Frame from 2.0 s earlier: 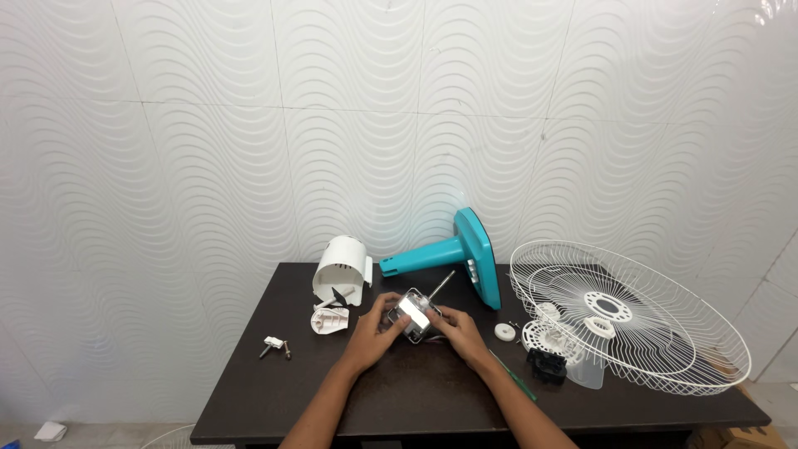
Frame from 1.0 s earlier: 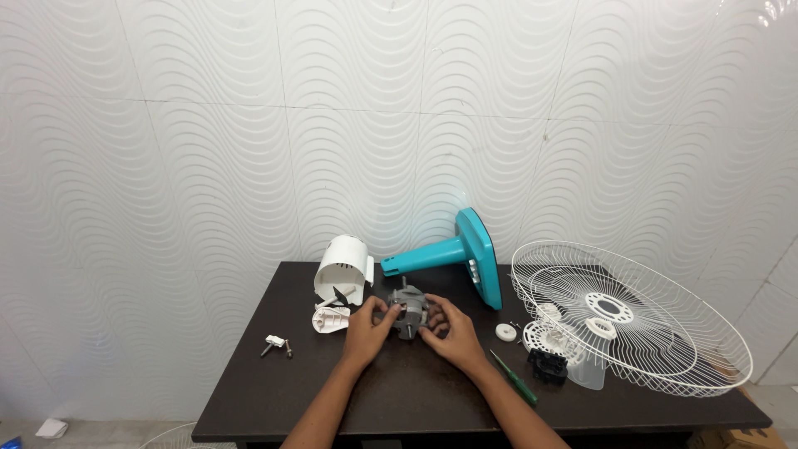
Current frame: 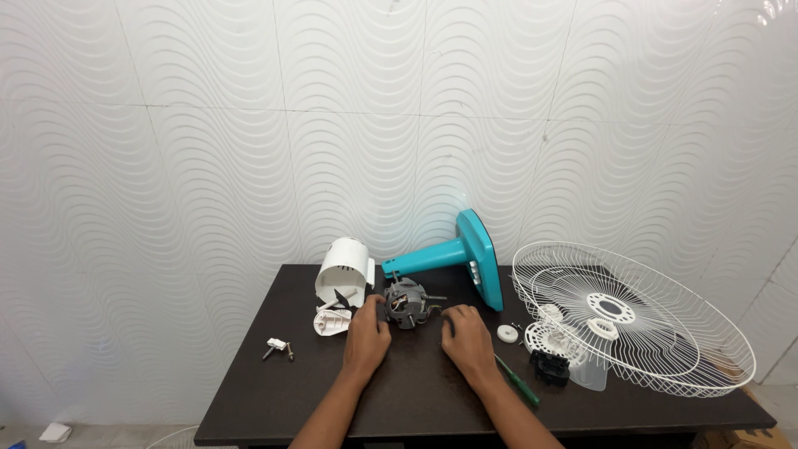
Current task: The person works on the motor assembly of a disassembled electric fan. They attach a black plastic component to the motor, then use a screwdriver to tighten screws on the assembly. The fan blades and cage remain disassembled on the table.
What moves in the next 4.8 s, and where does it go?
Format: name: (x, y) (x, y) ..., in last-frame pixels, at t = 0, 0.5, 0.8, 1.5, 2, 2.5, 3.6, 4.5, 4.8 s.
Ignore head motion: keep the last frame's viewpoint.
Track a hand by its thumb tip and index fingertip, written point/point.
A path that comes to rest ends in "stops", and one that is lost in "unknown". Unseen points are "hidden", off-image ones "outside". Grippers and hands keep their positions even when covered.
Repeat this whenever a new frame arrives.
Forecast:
black plastic gearbox housing: (550, 367) (540, 365) (535, 364) (497, 353) (504, 356) stops
small white round plastic gear: (507, 333) (507, 333) (507, 333) (507, 333) (506, 333) (480, 330) (427, 326) (418, 327) (418, 327)
green-handled screwdriver: (519, 383) (519, 383) (519, 383) (489, 370) (516, 376) stops
left hand: (380, 323)/(381, 302) (383, 324)/(388, 306) (383, 324)/(388, 306) (383, 324)/(387, 308) (383, 324)/(387, 307) (383, 323)/(386, 307) (396, 325)/(396, 306) (392, 320)/(397, 310) (395, 320)/(400, 312)
right hand: (446, 325)/(446, 316) (531, 360)/(520, 326) (545, 377)/(532, 341) (500, 363)/(491, 326) (504, 335)/(514, 328) (482, 335)/(489, 327) (421, 337)/(428, 315) (411, 334)/(421, 315) (409, 334)/(421, 313)

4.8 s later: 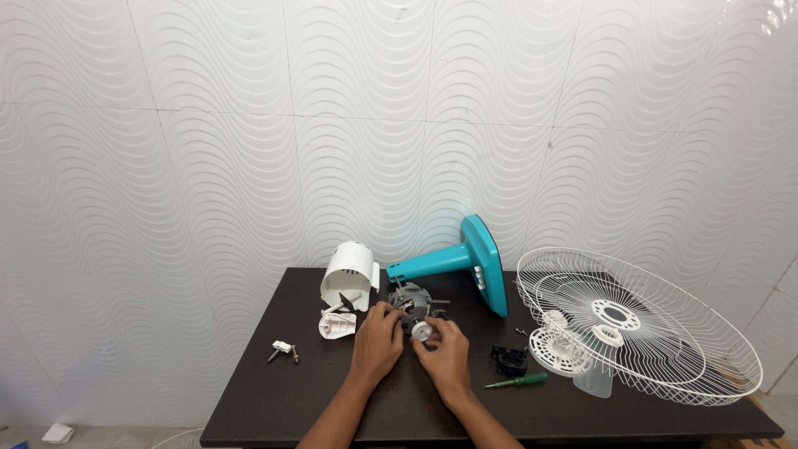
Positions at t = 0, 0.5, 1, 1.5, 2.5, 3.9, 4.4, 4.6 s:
black plastic gearbox housing: (509, 360) (509, 360) (509, 360) (509, 360) hidden (420, 319) (442, 326) (445, 325)
small white round plastic gear: (421, 331) (419, 324) (419, 324) (418, 324) (449, 349) stops
left hand: (398, 323)/(403, 315) (403, 328)/(404, 316) (411, 326)/(403, 317) (411, 322)/(401, 316) (404, 317)/(403, 317) (409, 332)/(411, 297) (404, 327)/(413, 305) (391, 330)/(398, 313)
right hand: (412, 337)/(424, 316) (415, 331)/(423, 312) (412, 329)/(425, 318) (407, 329)/(416, 313) (477, 351)/(488, 317) (423, 336)/(436, 317) (431, 339)/(446, 309) (433, 336)/(449, 315)

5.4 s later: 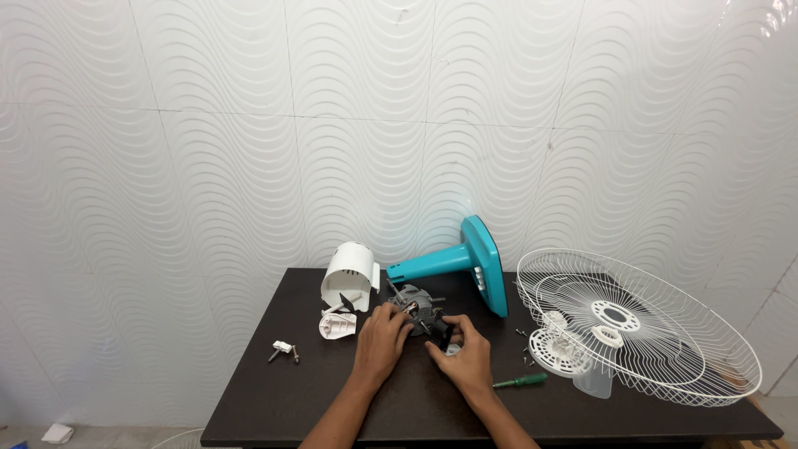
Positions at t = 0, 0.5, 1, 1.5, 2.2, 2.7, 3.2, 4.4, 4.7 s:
black plastic gearbox housing: (441, 334) (438, 332) (426, 333) (422, 326) (426, 335) (427, 337) (428, 340) (431, 333) (432, 325)
left hand: (411, 326)/(407, 316) (411, 326)/(407, 317) (408, 325)/(407, 317) (404, 330)/(406, 315) (406, 331)/(410, 317) (421, 345)/(417, 333) (419, 348)/(418, 339) (419, 343)/(419, 326) (419, 335)/(419, 318)
right hand: (427, 343)/(445, 321) (431, 348)/(440, 310) (430, 346)/(439, 326) (429, 342)/(434, 323) (439, 347)/(446, 342) (438, 346)/(441, 335) (433, 347)/(439, 336) (443, 340)/(441, 328) (441, 338)/(443, 330)

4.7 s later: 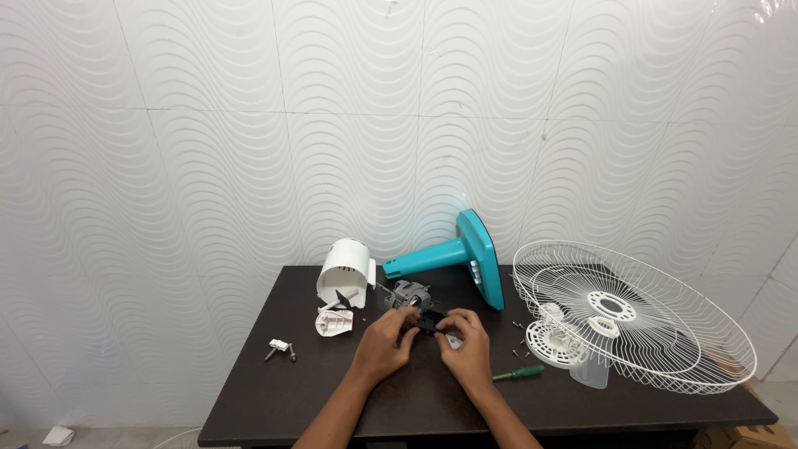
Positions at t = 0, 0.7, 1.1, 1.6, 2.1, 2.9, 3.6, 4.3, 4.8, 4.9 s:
black plastic gearbox housing: (429, 322) (439, 320) (445, 334) (432, 334) (438, 340) (436, 340) (439, 325) (428, 323) (425, 317) (425, 317)
small white round plastic gear: (454, 342) (454, 342) (484, 335) stops
left hand: (416, 332)/(416, 315) (411, 329)/(412, 306) (407, 324)/(403, 310) stops
right hand: (439, 334)/(440, 326) (443, 336)/(449, 299) (436, 339)/(449, 318) (424, 350)/(440, 325) (430, 352)/(451, 337) (429, 352)/(447, 335) (427, 336)/(450, 320) (424, 337)/(436, 322) (422, 332)/(434, 315) (421, 331)/(435, 315)

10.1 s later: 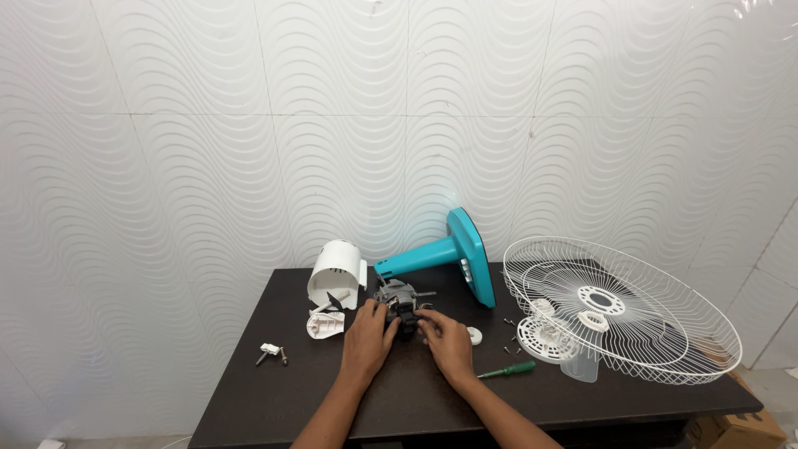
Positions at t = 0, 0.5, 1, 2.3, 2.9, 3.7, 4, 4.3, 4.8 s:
right hand: (419, 323)/(416, 310) (420, 324)/(417, 313) (419, 322)/(415, 310) (426, 323)/(428, 303) (413, 338)/(417, 294) stops

